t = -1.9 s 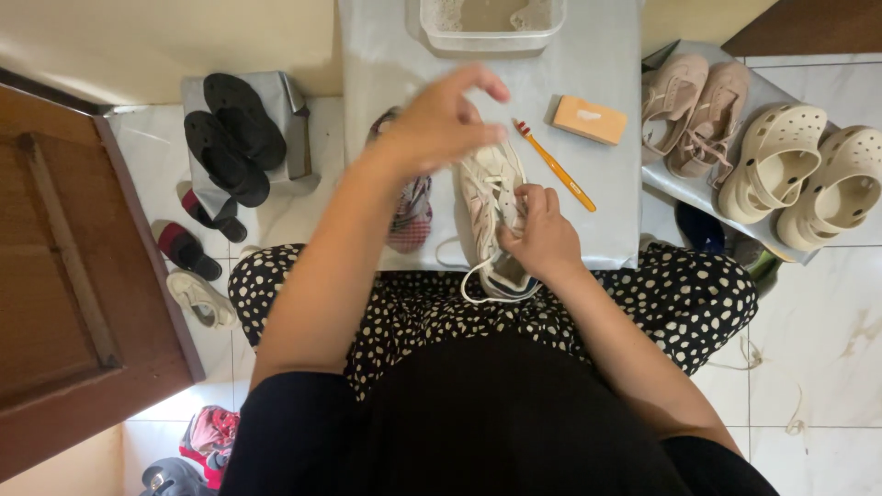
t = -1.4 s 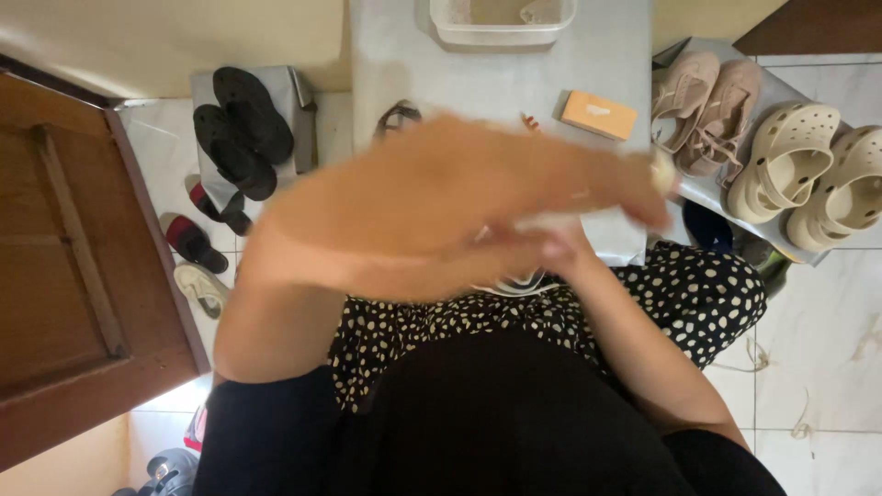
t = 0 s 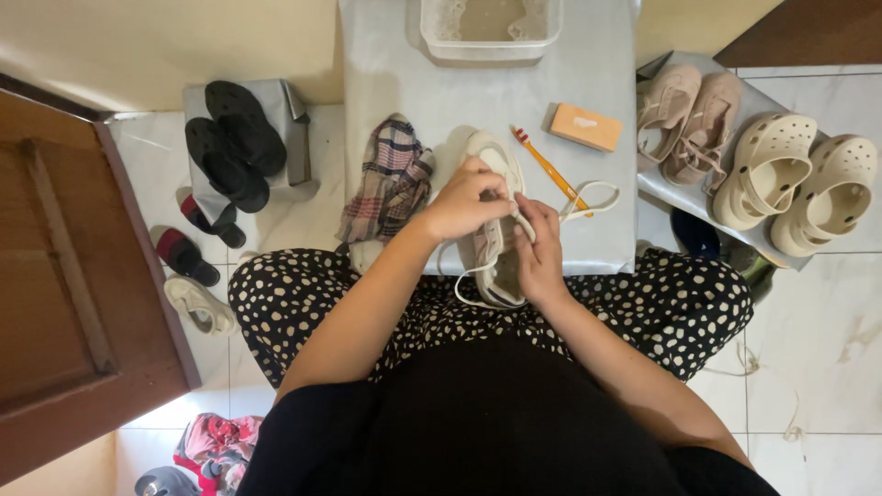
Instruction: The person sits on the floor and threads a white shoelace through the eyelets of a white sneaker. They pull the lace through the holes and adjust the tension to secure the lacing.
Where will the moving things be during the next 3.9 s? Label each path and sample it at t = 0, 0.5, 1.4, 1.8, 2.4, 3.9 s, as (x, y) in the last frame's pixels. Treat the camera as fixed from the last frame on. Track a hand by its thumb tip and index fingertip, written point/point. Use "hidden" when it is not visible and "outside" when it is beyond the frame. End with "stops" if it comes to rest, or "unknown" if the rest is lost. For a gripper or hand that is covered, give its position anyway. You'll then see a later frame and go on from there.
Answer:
white sneaker: (496, 231) (499, 228) (502, 214) (501, 214) (507, 211) (504, 225)
white shoelace: (518, 209) (519, 208) (501, 226) (484, 229) (437, 243) (488, 235)
left hand: (510, 209)/(503, 203) (517, 213)/(512, 219) (487, 252)/(496, 256) (440, 258)/(440, 270) (336, 275)/(347, 297) (512, 172)/(511, 177)
right hand: (517, 227)/(518, 194) (527, 228)/(526, 202) (532, 226)/(534, 201) (534, 227)/(539, 198) (537, 226)/(540, 197) (526, 237)/(525, 204)

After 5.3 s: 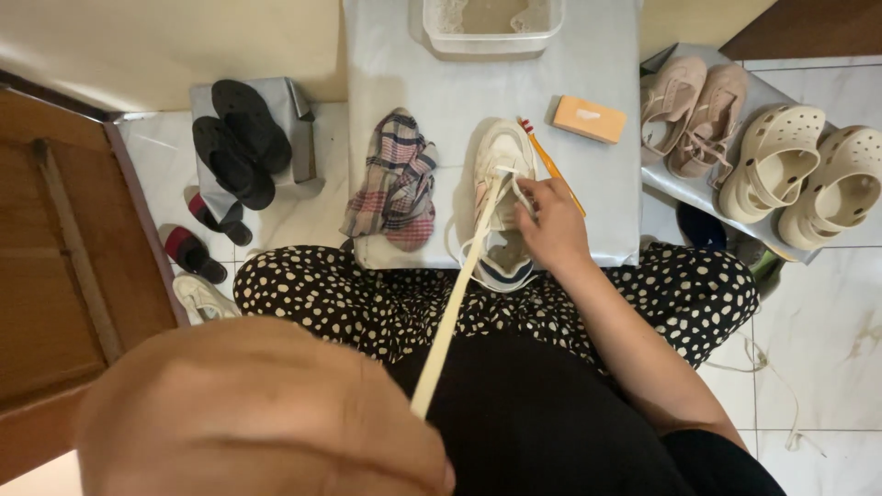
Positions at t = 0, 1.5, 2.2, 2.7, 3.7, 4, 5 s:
white shoelace: (466, 273) (499, 189) (518, 152) (520, 163) (577, 77) (628, 114) (612, 69)
left hand: outside/(431, 488) (503, 220)/(492, 195) (490, 216)/(497, 190) (497, 213)/(491, 206) (512, 151)/(519, 145) (496, 167)/(490, 158) (486, 48)/(497, 59)
right hand: (520, 209)/(522, 184) (510, 179)/(512, 170) (540, 149)/(534, 127) (521, 191)/(535, 166) outside (733, 40)/(673, 39) unknown

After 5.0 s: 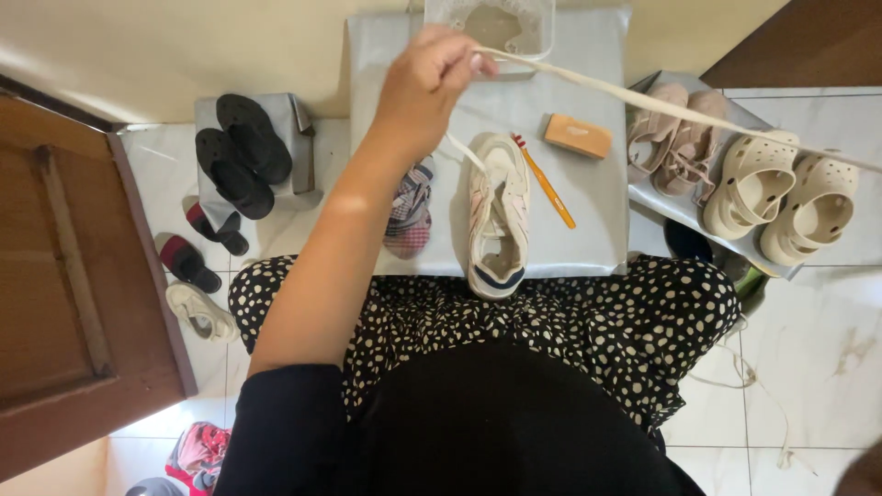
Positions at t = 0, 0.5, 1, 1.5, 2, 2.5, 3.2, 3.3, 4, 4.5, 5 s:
white sneaker: (498, 215) (498, 215) (498, 215) (501, 207) (500, 209) (500, 209) (502, 207) (500, 209) (491, 185) (505, 199) (483, 187)
white shoelace: (593, 83) (655, 28) (673, 130) (595, 113) (613, 136) (610, 145) (613, 150) (612, 150) (538, 167) (536, 169) (504, 170)
left hand: (478, 61)/(489, 72) outside/(482, 8) (496, 92)/(492, 67) (496, 190)/(497, 185) (506, 194)/(506, 183) (506, 191)/(506, 182) (506, 188)/(502, 189) (499, 202)/(497, 200) (495, 258)/(494, 250) (497, 220)/(496, 222) (484, 305)/(484, 303)

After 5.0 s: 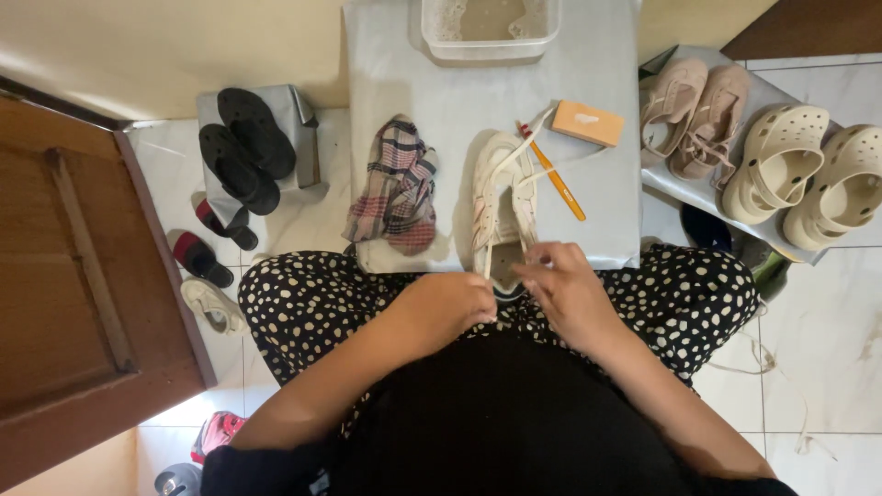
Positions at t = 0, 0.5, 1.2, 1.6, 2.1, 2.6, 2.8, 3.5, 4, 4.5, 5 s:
white shoelace: (507, 168) (504, 187) (497, 191) (493, 175) (497, 175) (538, 140) (560, 99) (571, 99) (524, 143) (503, 166) (516, 166)
left hand: (489, 311)/(488, 309) (484, 345)/(491, 340) (467, 272)/(465, 268) (470, 201)/(469, 194) (468, 146)/(466, 148) (463, 80)/(460, 50) (400, 31)/(390, 37) (274, 104)/(305, 95) (456, 169)/(433, 183) (484, 168)/(477, 183) (522, 191)/(519, 184)
right hand: (526, 279)/(513, 269) (544, 355)/(527, 347) (549, 303)/(521, 301) (549, 229)/(526, 206) (533, 160)/(534, 155) (629, 91)/(633, 86) (690, 75)/(690, 75) unknown

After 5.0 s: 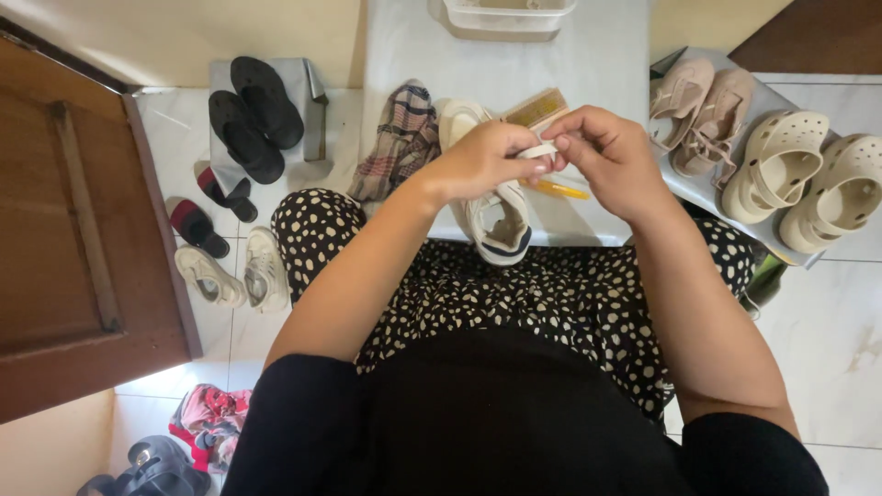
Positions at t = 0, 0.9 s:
white shoelace: (539, 150) (518, 182)
left hand: (544, 174)/(540, 169) (502, 190)/(497, 187)
right hand: (558, 140)/(547, 134) (535, 197)/(534, 192)

